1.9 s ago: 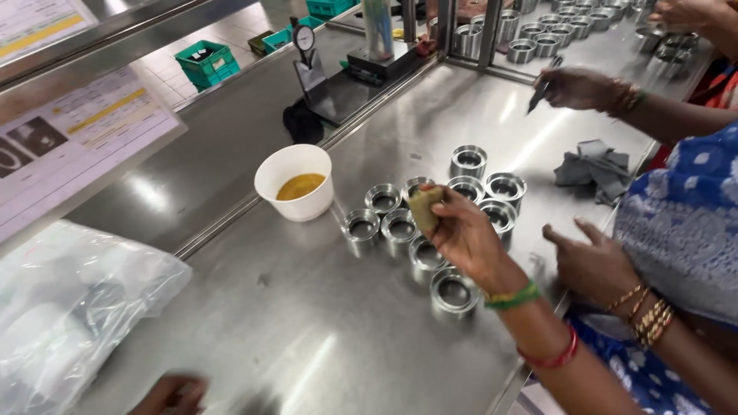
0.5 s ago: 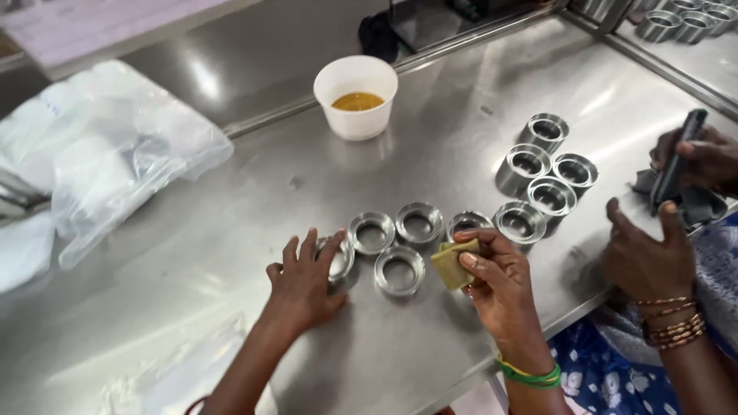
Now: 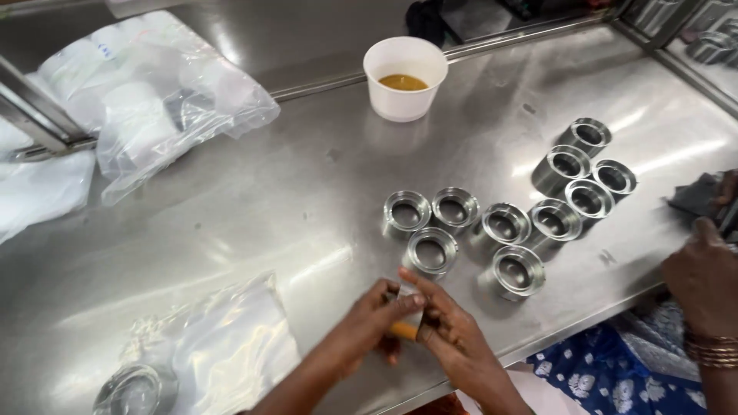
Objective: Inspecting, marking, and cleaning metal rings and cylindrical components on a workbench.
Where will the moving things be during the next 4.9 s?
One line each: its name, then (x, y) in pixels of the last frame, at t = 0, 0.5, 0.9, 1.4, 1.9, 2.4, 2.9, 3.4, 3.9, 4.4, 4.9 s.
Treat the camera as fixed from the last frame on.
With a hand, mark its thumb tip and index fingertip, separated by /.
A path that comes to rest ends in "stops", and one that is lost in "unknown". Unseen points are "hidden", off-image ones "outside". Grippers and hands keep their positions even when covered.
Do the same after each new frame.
steel ring: (406, 311) (356, 263) (213, 165) stops
steel ring: (406, 213) (406, 213) (406, 220) (421, 322) (314, 247) (277, 235) (142, 242) stops
steel ring: (454, 209) (454, 209) (454, 209) (454, 209) (454, 209) (454, 209) (454, 209) (454, 209) (376, 197) (410, 326) (292, 205)
steel ring: (431, 251) (431, 251) (431, 251) (431, 251) (431, 251) (431, 251) (377, 267) (384, 316) (242, 184) stops
small olive-yellow cloth: (469, 276) (452, 294) (460, 306) (486, 300) (512, 292) (502, 288) (463, 302) (392, 316) (461, 290) (403, 319) (488, 260)
left hand: (421, 297)/(409, 298) (360, 299)/(358, 248) (414, 255)/(431, 204) (437, 365)/(441, 311) (413, 312)/(403, 232) (372, 285)/(328, 209) (407, 285)/(385, 232) (416, 358)/(402, 281) (389, 224)/(377, 170) (429, 347)/(415, 279) (340, 202)/(344, 191)
right hand: (416, 322)/(408, 270) (464, 300)/(456, 256) (465, 291)/(468, 257) (441, 317)/(424, 258) (525, 308)/(524, 269) (516, 284)/(515, 267) (471, 298)/(477, 272) (432, 307)/(417, 268) (476, 276)/(480, 244) (428, 311)/(417, 251) (500, 268)/(497, 243)

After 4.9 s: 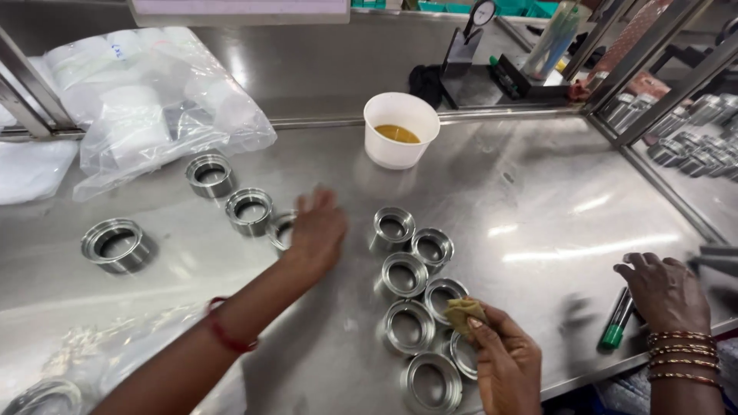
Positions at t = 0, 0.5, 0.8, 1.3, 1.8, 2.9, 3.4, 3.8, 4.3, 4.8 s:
steel ring: (285, 231) (296, 203) stops
steel ring: (409, 325) (409, 325) (409, 325) (409, 325) (409, 325) (400, 322) (402, 316) (340, 221) stops
steel ring: (405, 274) (405, 274) (405, 274) (405, 278) (375, 322) (296, 263) stops
steel ring: (431, 247) (431, 247) (431, 247) (431, 247) (431, 247) (431, 247) (431, 247) (444, 247) (419, 332) (340, 261)
steel ring: (393, 226) (364, 295) (386, 353) (263, 232) stops
small olive-yellow cloth: (465, 315) (415, 322) (444, 325) (492, 330) (405, 347) (446, 350) (447, 331) (499, 341) (406, 336) (535, 330)
left hand: (329, 235)/(335, 225) (383, 281)/(361, 277) (396, 403)/(389, 323) (389, 308)/(413, 257) (395, 330)/(377, 305) (424, 334)/(408, 304) (403, 352)/(411, 299) (432, 291)/(465, 247) (433, 350)/(412, 317) (369, 297)/(388, 263)
right hand: (475, 324)/(475, 299) (429, 337)/(448, 293) (400, 352)/(392, 296) (499, 333)/(506, 304) (405, 353)/(427, 298) (462, 361)/(482, 314) (459, 343)/(445, 303) (513, 346)/(528, 315) (440, 356)/(434, 296) (547, 340)/(558, 301)

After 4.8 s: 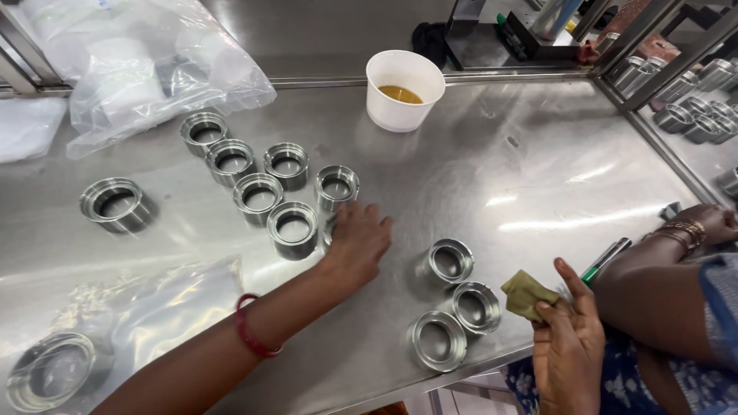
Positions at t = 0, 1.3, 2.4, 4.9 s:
steel ring: (113, 204) (113, 204) (113, 204) outside
steel ring: (474, 307) (474, 307) (329, 270) (193, 254)
small olive-yellow cloth: (529, 295) (578, 315) (525, 298) hidden
left hand: (366, 266)/(384, 233) (480, 344)/(492, 272) (379, 319)/(410, 277) (25, 265)/(27, 256)
right hand: (541, 305)/(553, 267) (580, 316)/(599, 285) (529, 308)/(556, 269) unknown

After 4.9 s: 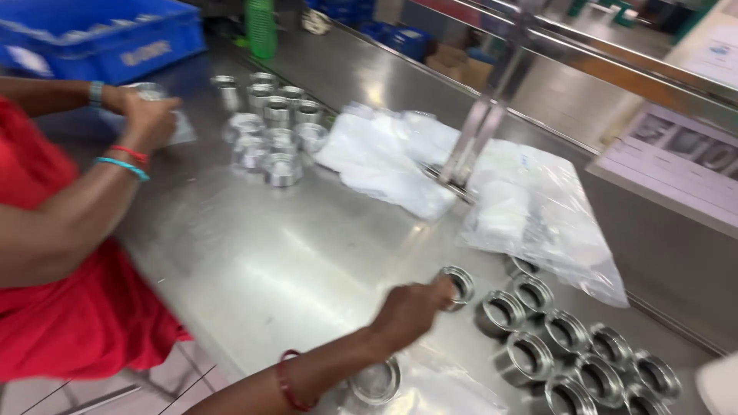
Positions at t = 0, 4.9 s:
left hand: (446, 298)/(449, 293) outside

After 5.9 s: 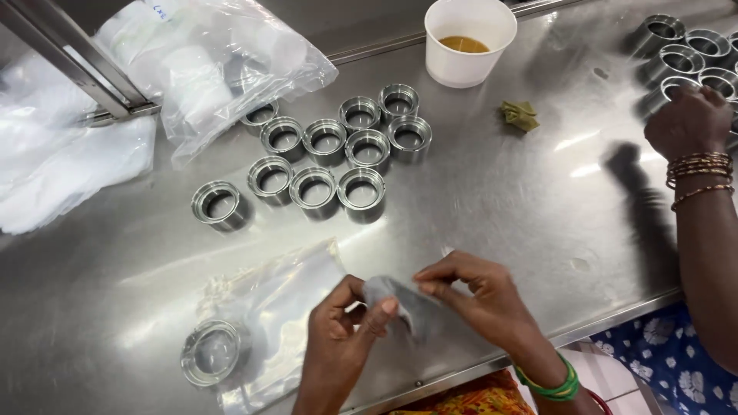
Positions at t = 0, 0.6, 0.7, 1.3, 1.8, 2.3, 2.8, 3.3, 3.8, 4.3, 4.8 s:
steel ring: (361, 193) (361, 193) (361, 193) (361, 193) (361, 193) (361, 193) (361, 193) (361, 193) (361, 193) (361, 193) (365, 214)
grey wiping cloth: (398, 303) (428, 304) (449, 328) (447, 302) (419, 346) (414, 304) (415, 284) (611, 248) (447, 243) (535, 219) (535, 219)
left hand: (389, 302)/(384, 306) (405, 302)/(396, 292) (446, 330)/(425, 289) (387, 293)/(392, 293) (397, 307)/(406, 311) (393, 304)/(394, 283) (376, 276)/(402, 269) (460, 343)/(471, 353) (385, 321)/(357, 294) (342, 316)/(346, 311) (348, 302)/(344, 313)
right hand: (433, 287)/(427, 273) (453, 300)/(441, 292) (453, 306)/(438, 305) (504, 256)/(492, 255) (463, 299)/(452, 292) (413, 329)/(392, 301) (406, 323)/(414, 287) (587, 244)/(600, 221) (437, 300)/(432, 246) (413, 202)/(418, 165) (361, 236)/(358, 186)

